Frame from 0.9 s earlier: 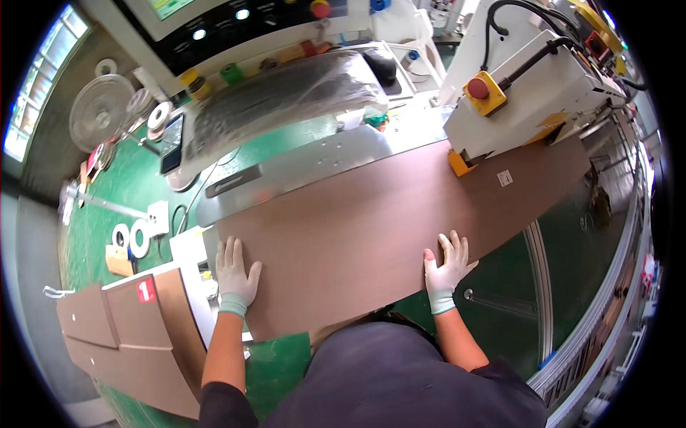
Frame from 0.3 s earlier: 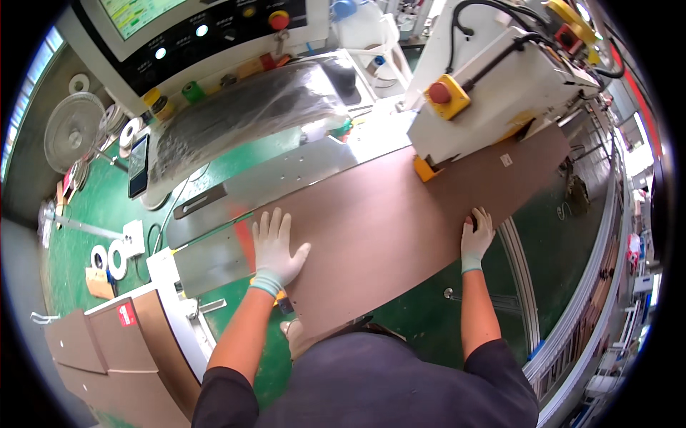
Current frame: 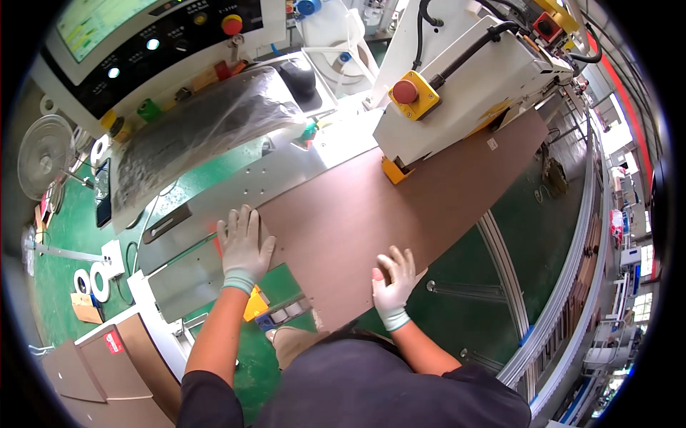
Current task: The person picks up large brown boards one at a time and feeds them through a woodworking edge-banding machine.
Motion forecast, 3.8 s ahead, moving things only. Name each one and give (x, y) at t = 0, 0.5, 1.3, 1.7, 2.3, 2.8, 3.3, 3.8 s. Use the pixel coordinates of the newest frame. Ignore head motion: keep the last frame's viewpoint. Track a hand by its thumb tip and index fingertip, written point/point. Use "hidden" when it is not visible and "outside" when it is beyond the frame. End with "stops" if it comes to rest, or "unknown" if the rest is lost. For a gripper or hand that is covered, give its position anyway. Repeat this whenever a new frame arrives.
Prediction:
large brown board with white label: (423, 203) (461, 180) (511, 172) (511, 172) hidden hidden hidden hidden
left hand: (270, 240)/(253, 214) (269, 238)/(251, 215) (274, 275)/(257, 252) (157, 348)/(160, 344) (125, 401)/(124, 407) (115, 394)/(111, 402) (116, 395)/(107, 394) (113, 397)/(110, 403)
right hand: (384, 265)/(390, 251) (423, 233)/(427, 224) (341, 262)/(342, 254) (288, 287)/(298, 285) (242, 308)/(241, 308) (102, 349)/(103, 346) (74, 336)/(74, 324) (84, 332)/(85, 318)

